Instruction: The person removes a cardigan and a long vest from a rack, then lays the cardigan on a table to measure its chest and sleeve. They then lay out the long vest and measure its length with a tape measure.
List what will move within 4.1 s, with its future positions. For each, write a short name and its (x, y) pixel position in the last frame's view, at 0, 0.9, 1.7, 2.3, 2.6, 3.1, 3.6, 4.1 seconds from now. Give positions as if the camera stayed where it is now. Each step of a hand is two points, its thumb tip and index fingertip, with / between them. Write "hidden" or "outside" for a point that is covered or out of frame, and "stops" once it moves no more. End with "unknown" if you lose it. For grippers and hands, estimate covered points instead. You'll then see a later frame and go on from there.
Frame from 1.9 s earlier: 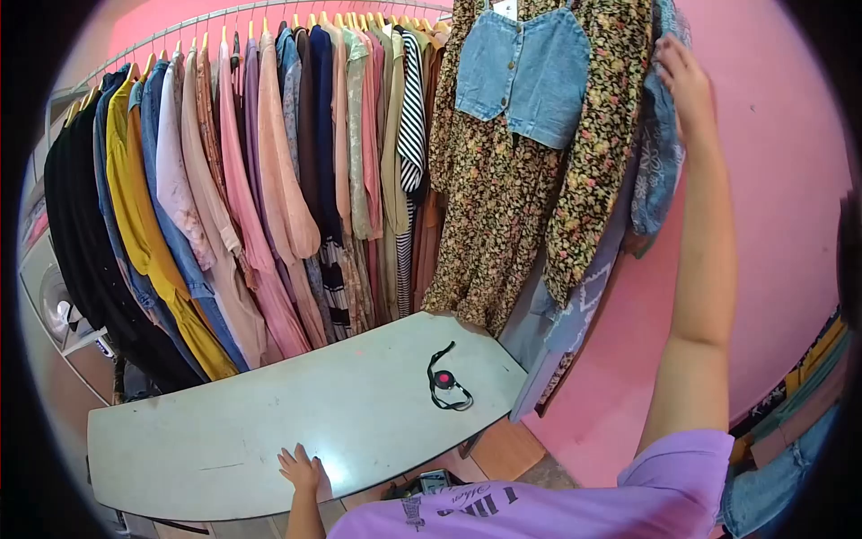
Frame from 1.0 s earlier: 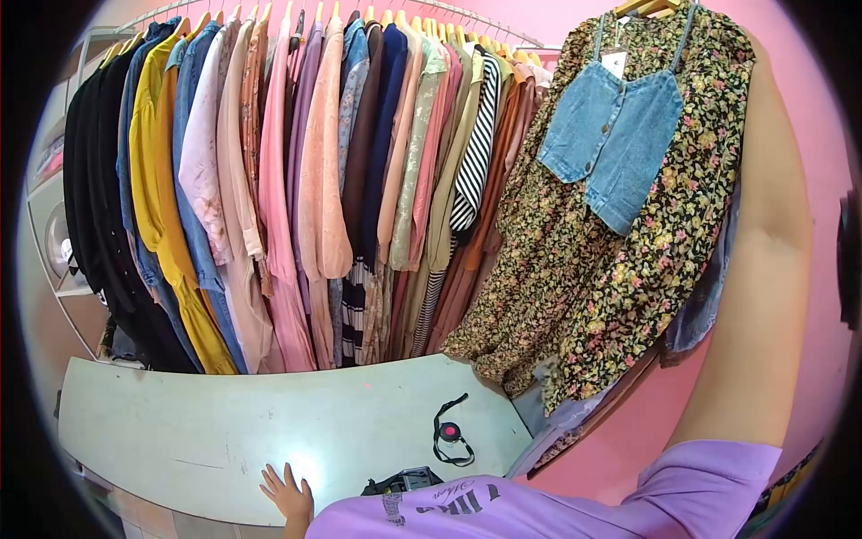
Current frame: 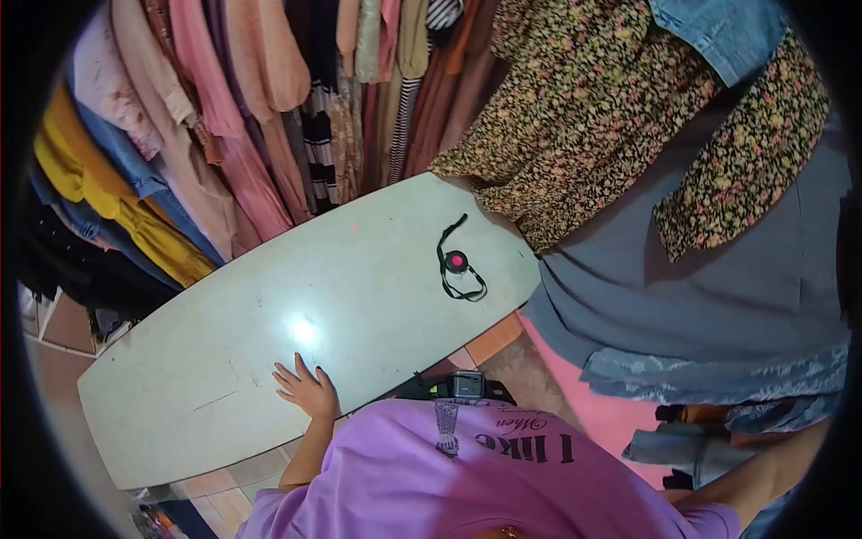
blue embroidered cardigan on wooden hanger: (700, 310) (602, 457) (394, 483) (291, 492) (284, 459) (282, 466) (268, 497) (236, 405)
left hand: (317, 372)/(295, 357) (370, 449)/(356, 432) (304, 519)/(273, 527) outside (219, 530)/(205, 516) (186, 538)/(161, 532) (187, 532)/(154, 529) (160, 485)/(157, 467)

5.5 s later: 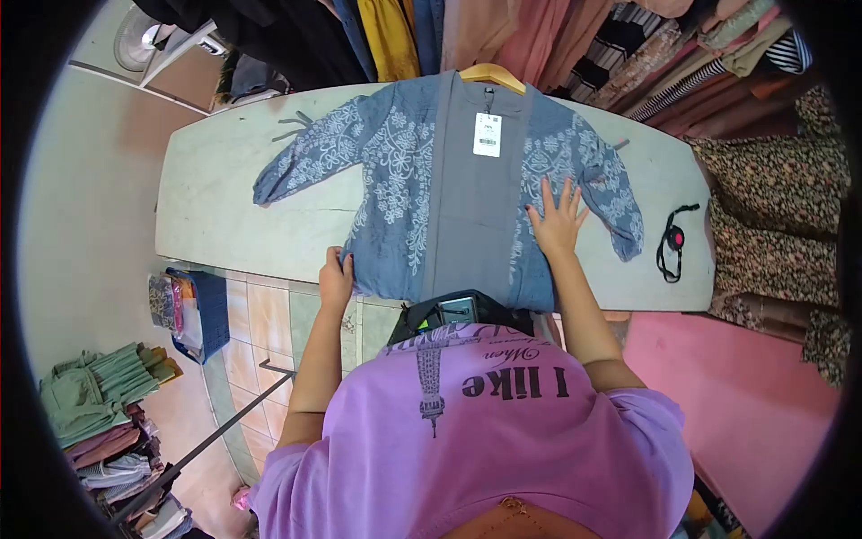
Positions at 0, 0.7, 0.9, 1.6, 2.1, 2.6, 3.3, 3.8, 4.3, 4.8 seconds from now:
black and pink tape measure: (675, 237) (675, 235) (676, 236) (653, 247) (558, 249) (545, 192) (540, 180) (438, 181) (464, 177) (467, 179)
left hand: (350, 256)/(341, 251) (362, 245)/(360, 222) (374, 245)/(372, 219) (387, 253)/(383, 221) (388, 255)/(382, 224) (412, 209)/(408, 177) (405, 197)/(400, 172) (414, 182)/(423, 180) (367, 170)/(365, 170) (362, 166)/(358, 167)
right hand: (529, 208)/(544, 179) (679, 235)/(691, 230) (671, 237)/(685, 232) (646, 242)/(656, 238) (547, 247)/(555, 243) (532, 193)/(540, 190) (529, 179)/(534, 179) (433, 187)/(435, 172) (460, 185)/(464, 171) (464, 183)/(468, 173)

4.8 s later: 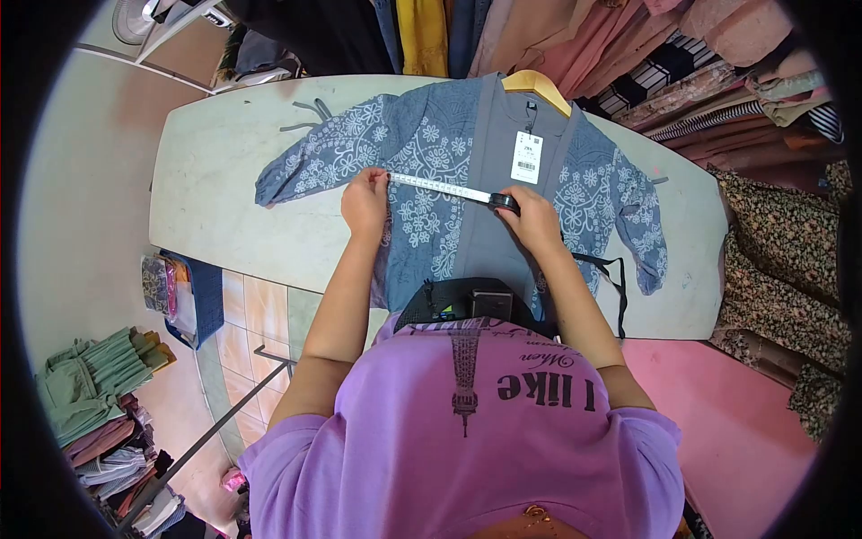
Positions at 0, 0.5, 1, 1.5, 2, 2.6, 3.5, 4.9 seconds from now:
black and pink tape measure: (502, 202) (501, 202) (533, 205) (586, 222) (616, 236) stops
left hand: (385, 174)/(380, 174) (387, 185)/(383, 177) (388, 200)/(386, 180) (387, 197)/(387, 178) unknown
right hand: (500, 208)/(505, 197) (499, 210)/(504, 199) (529, 214)/(534, 202) (578, 229)/(585, 213) (610, 244)/(617, 231) stops

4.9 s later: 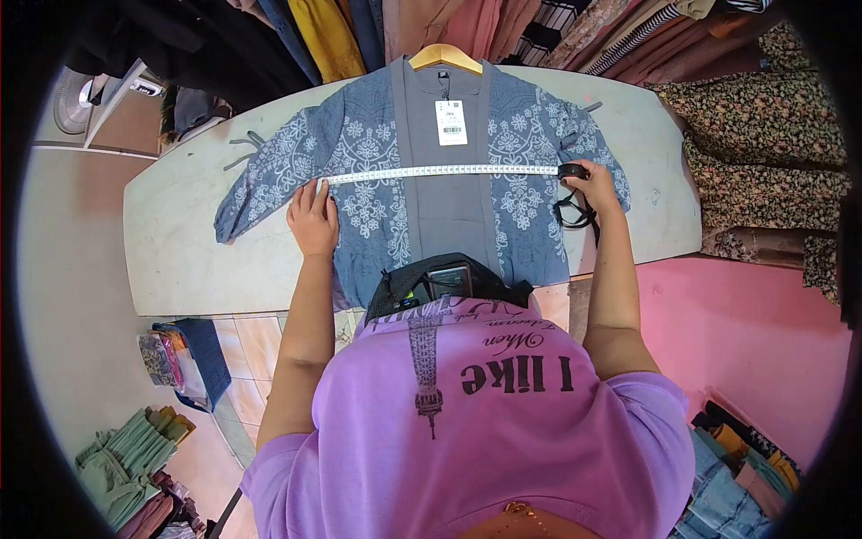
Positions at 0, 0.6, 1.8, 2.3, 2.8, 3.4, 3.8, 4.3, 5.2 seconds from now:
blue embroidered cardigan on wooden hanger: (448, 179) (448, 179) (448, 179) (448, 179) (448, 179) (446, 176) (416, 176) (447, 171) (452, 170)
black and pink tape measure: (572, 171) (572, 171) (685, 209) (742, 306) (676, 259) (668, 193) (678, 195) (648, 173) (658, 159)
right hand: (566, 184)/(565, 169) (566, 183)/(566, 168) (678, 205)/(682, 204) (745, 299)/(748, 294) (672, 252)/(673, 243) (663, 191)/(669, 187) (671, 195)/(672, 194) (641, 172)/(639, 168) (651, 154)/(648, 149)

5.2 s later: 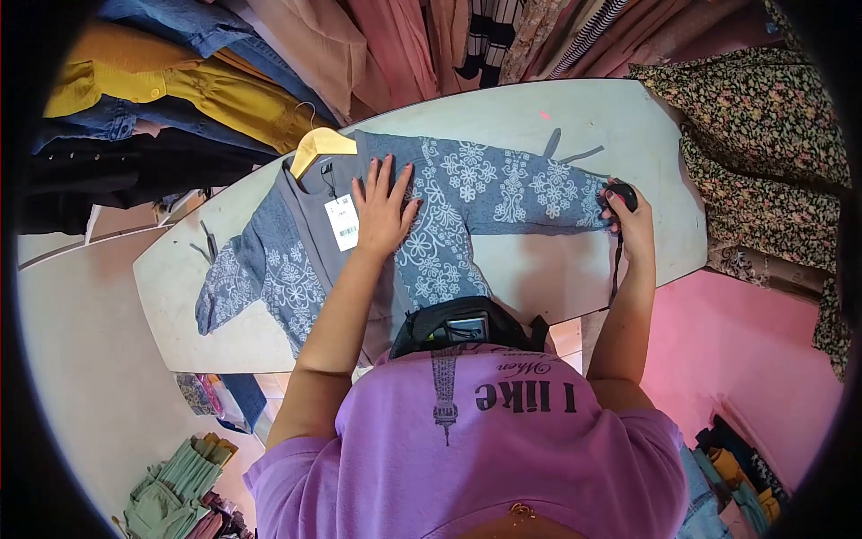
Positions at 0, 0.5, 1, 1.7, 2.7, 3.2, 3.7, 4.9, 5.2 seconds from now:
black and pink tape measure: (622, 195) (613, 198) (581, 191) (437, 180) (441, 141) stops
left hand: (416, 200)/(409, 166) (423, 213)/(420, 178) (409, 208)/(404, 177) (409, 181)/(418, 180) (360, 143)/(356, 143) (364, 159)/(360, 143) (374, 167)/(360, 145) stops
right hand: (611, 192)/(609, 181) (602, 197)/(605, 184) (569, 193)/(571, 177) (433, 190)/(431, 171) (441, 149)/(441, 135) stops

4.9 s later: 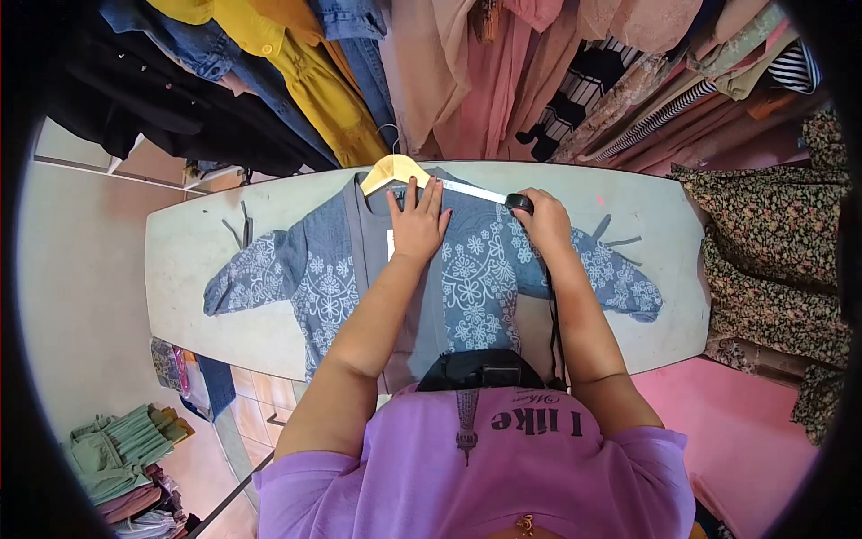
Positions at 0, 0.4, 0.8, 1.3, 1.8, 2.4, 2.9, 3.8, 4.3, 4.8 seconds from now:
black and pink tape measure: (519, 203) (520, 203) (519, 203) (518, 202) (516, 203) (514, 204) (581, 225) (570, 245) (534, 222) (554, 228)
left hand: (447, 212)/(438, 181) (447, 211)/(438, 180) (446, 211)/(438, 181) (447, 212)/(438, 181) (446, 212)/(437, 181) (446, 213)/(438, 181) (435, 215)/(433, 185) (518, 231)/(526, 226) (513, 214)/(513, 214) (484, 197)/(478, 196)
right hand: (516, 210)/(520, 197) (517, 211)/(521, 197) (517, 210)/(521, 197) (516, 210)/(521, 198) (515, 211)/(520, 198) (513, 211)/(520, 199) (573, 231)/(581, 219) (563, 251)/(570, 236) (532, 231)/(537, 216) (551, 235)/(556, 222)

